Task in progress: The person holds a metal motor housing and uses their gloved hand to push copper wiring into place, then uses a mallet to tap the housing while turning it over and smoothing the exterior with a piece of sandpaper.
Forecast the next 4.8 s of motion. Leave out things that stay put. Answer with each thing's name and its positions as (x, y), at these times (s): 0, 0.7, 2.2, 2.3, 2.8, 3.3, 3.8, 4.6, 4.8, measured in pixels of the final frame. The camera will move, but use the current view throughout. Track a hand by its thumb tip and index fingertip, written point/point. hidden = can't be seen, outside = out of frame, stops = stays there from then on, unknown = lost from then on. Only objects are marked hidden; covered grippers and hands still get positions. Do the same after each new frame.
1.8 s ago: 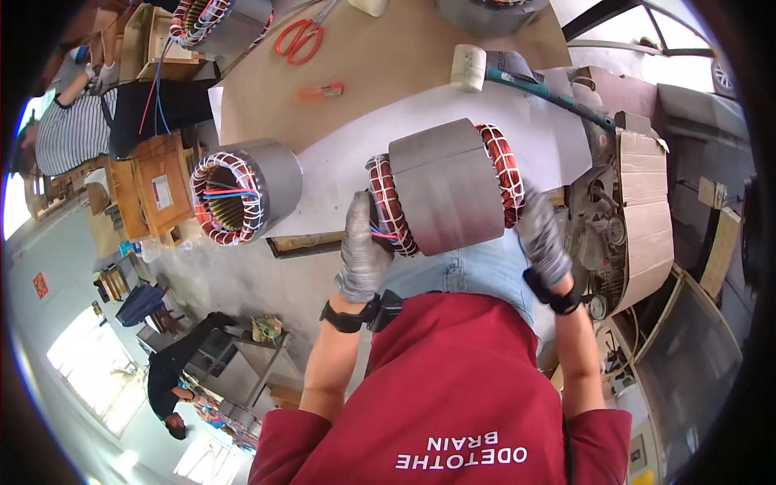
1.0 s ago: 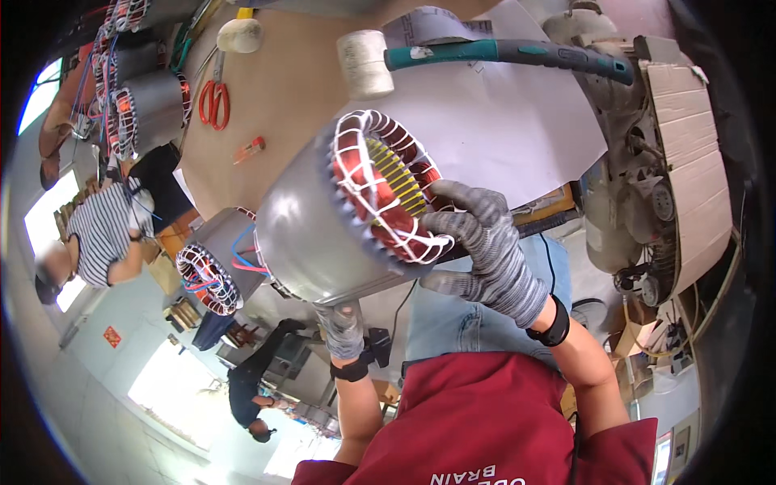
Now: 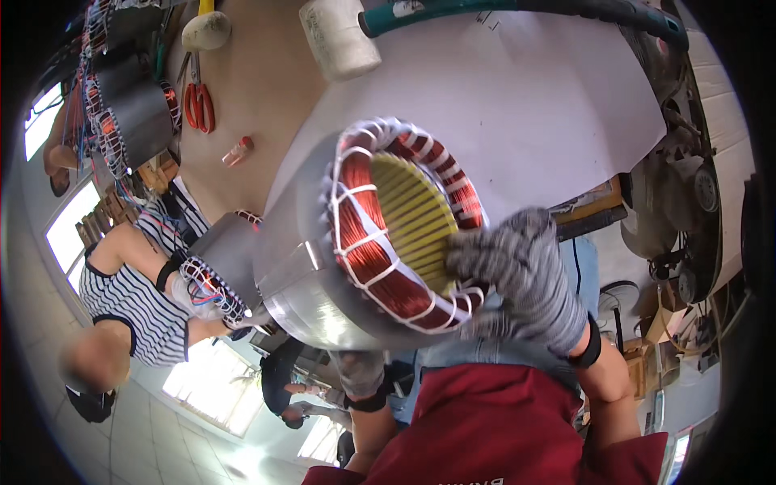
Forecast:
metal motor stator with copper windings: (364, 240) (348, 220) (352, 223) (349, 221) (374, 219) (380, 225) (390, 239) (338, 256) (323, 255)
left hand: (340, 357)/(335, 307) (316, 341)/(323, 285) (260, 341)/(277, 291) (252, 341)/(270, 290) (364, 321)/(333, 286) (337, 292)/(302, 272) (370, 340)/(389, 326) (341, 344)/(338, 304) (296, 342)/(288, 298)
right hand: (459, 330)/(458, 266) (443, 303)/(431, 239) (520, 221)/(513, 188) (519, 221)/(513, 184) (534, 189)/(523, 177) (482, 141)/(454, 87) (474, 211)/(448, 177) (376, 341)/(371, 273) (389, 358)/(385, 307)

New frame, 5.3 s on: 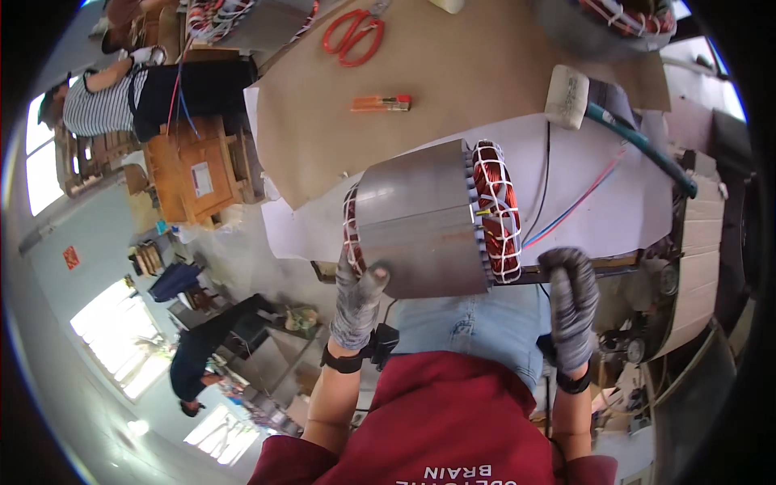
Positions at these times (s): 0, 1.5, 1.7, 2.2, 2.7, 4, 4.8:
metal motor stator with copper windings: (427, 219) (435, 227) (423, 226) (425, 190) (425, 145) (422, 223) (434, 253)
left hand: (376, 272)/(350, 236) (331, 244)/(368, 210) (312, 244)/(343, 202) (314, 171)/(359, 156) (346, 145)/(364, 148) (306, 240)/(348, 212) (332, 229)/(379, 220)
right hand: (557, 272)/(551, 264) (546, 270)/(536, 262) (514, 298)/(504, 280) (525, 259)/(521, 233) (517, 199)/(507, 176) (575, 291)/(570, 272) (507, 324)/(509, 292)

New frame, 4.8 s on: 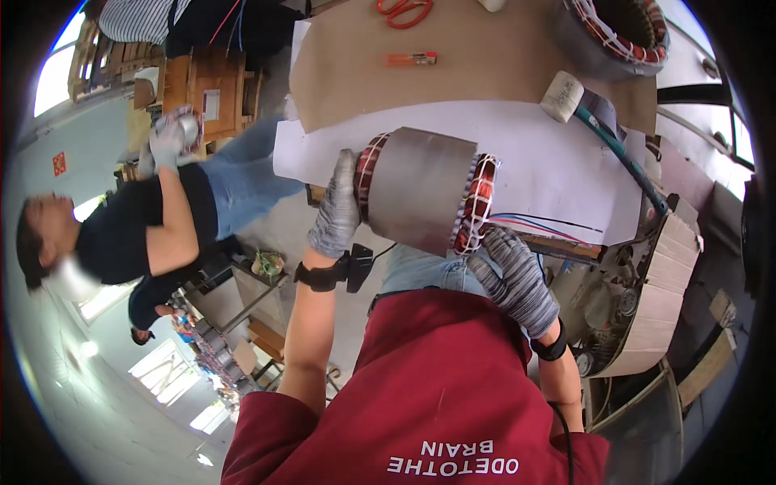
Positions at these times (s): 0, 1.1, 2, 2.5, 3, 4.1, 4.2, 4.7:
metal motor stator with copper windings: (423, 192) (453, 171) (440, 177) (434, 177) (448, 170) (442, 177) stops
gray piece of sandpaper: (600, 112) (600, 112) (600, 112) (606, 116) (544, 124) hidden hidden hidden
left hand: (341, 151)/(382, 157) (390, 168)/(404, 162) (371, 180)/(387, 171) (374, 187)/(366, 168) (378, 165)/(390, 165) (400, 163)/(401, 166) (398, 163)/(400, 166) (391, 163)/(397, 163)
right hand: (474, 272)/(481, 245) (549, 89)/(539, 68) (646, 173)/(646, 162) (625, 129)/(627, 118) (563, 138)/(553, 115) (415, 176)/(422, 167) (422, 179)/(427, 169) (428, 188)/(421, 169)

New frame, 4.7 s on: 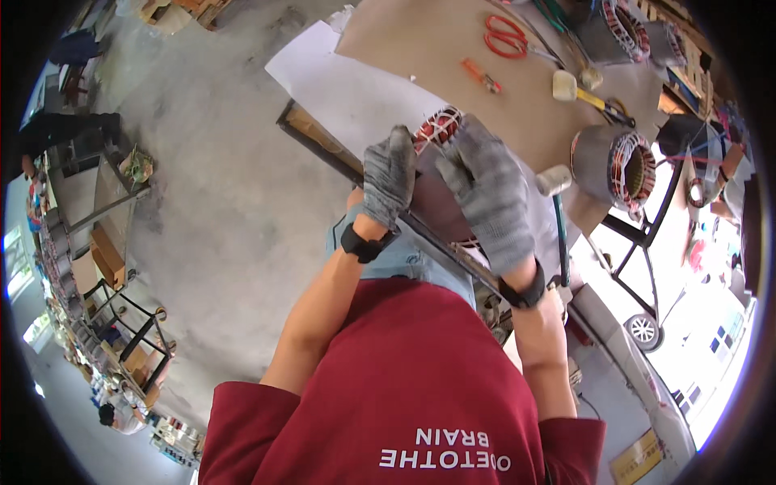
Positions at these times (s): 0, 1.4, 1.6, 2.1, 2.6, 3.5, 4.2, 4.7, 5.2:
metal motor stator with copper windings: (444, 182) (473, 169) (469, 166) (475, 168) (474, 167) (470, 173) stops
gray piece of sandpaper: hidden (463, 163) hidden hidden hidden hidden (473, 162) (478, 183) (476, 179)
left hand: (408, 137)/(408, 139) (435, 147)/(431, 151) (445, 152)/(439, 154) (439, 161)/(443, 148) (435, 161)/(440, 150) (435, 166)/(433, 152) (426, 152)/(427, 149) (414, 161)/(419, 146) (426, 143)/(431, 145)
right hand: (458, 186)/(462, 167) (445, 198)/(470, 167) (455, 185)/(484, 155) (456, 174)/(481, 143) (444, 184)/(472, 151) (438, 185)/(464, 152) (433, 204)/(459, 172) (433, 220)/(462, 194) (435, 211)/(463, 182)

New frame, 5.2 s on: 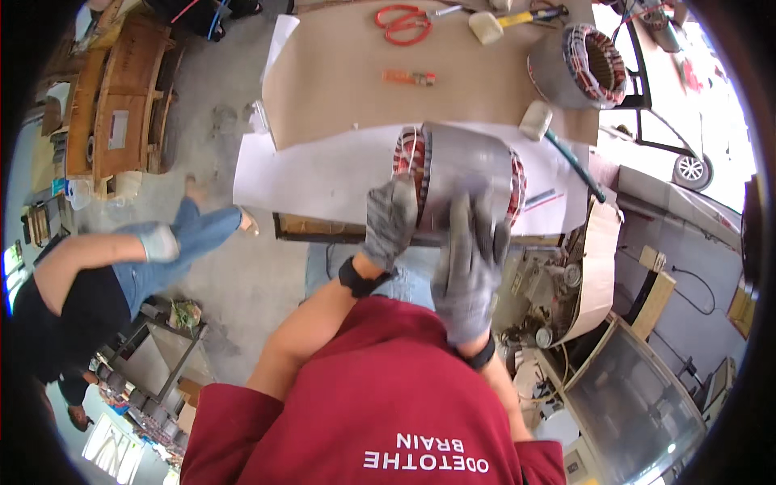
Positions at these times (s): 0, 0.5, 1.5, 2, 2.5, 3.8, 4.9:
gray piece of sandpaper: (470, 194) (478, 160) (498, 201) (500, 217) (502, 196) (485, 255) (487, 229)
left hand: (409, 175)/(415, 172) (418, 198)/(417, 179) (404, 197)/(404, 183) (392, 178)/(407, 184) (400, 178)/(403, 168) (392, 194)/(397, 193) (390, 192)/(394, 184)
right hand: (454, 238)/(461, 200) (475, 215)/(480, 175) (486, 240)/(501, 204) (480, 257)/(494, 228) (483, 243)/(490, 212) (491, 233)/(503, 236) (506, 214)/(523, 202)

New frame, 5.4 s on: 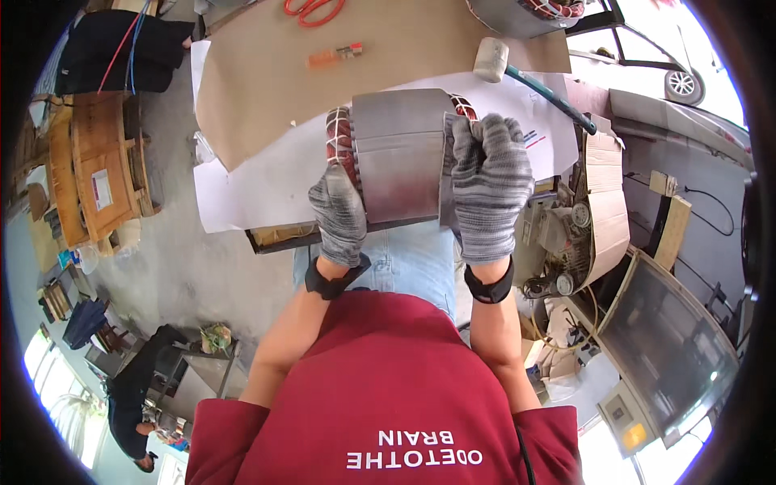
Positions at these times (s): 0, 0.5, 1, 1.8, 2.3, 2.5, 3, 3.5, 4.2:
gray piece of sandpaper: (449, 164) (442, 188) (444, 211) (401, 169) (424, 168) (477, 175) (422, 178) (438, 177) (445, 168)
left hand: (344, 180)/(349, 168) (340, 182)/(346, 176) (345, 171)/(363, 180) (345, 164)/(364, 165) (347, 168)/(367, 172) (344, 170)/(365, 174) (340, 166)/(362, 174) (340, 166)/(358, 165) (338, 156)/(361, 169)
right hand: (472, 140)/(472, 129) (462, 171)/(466, 163) (451, 194)/(457, 189) (409, 165)/(411, 145) (414, 157)/(410, 145) (422, 173)/(424, 150) (373, 172)/(373, 152) (410, 166)/(407, 146) (413, 155)/(420, 141)

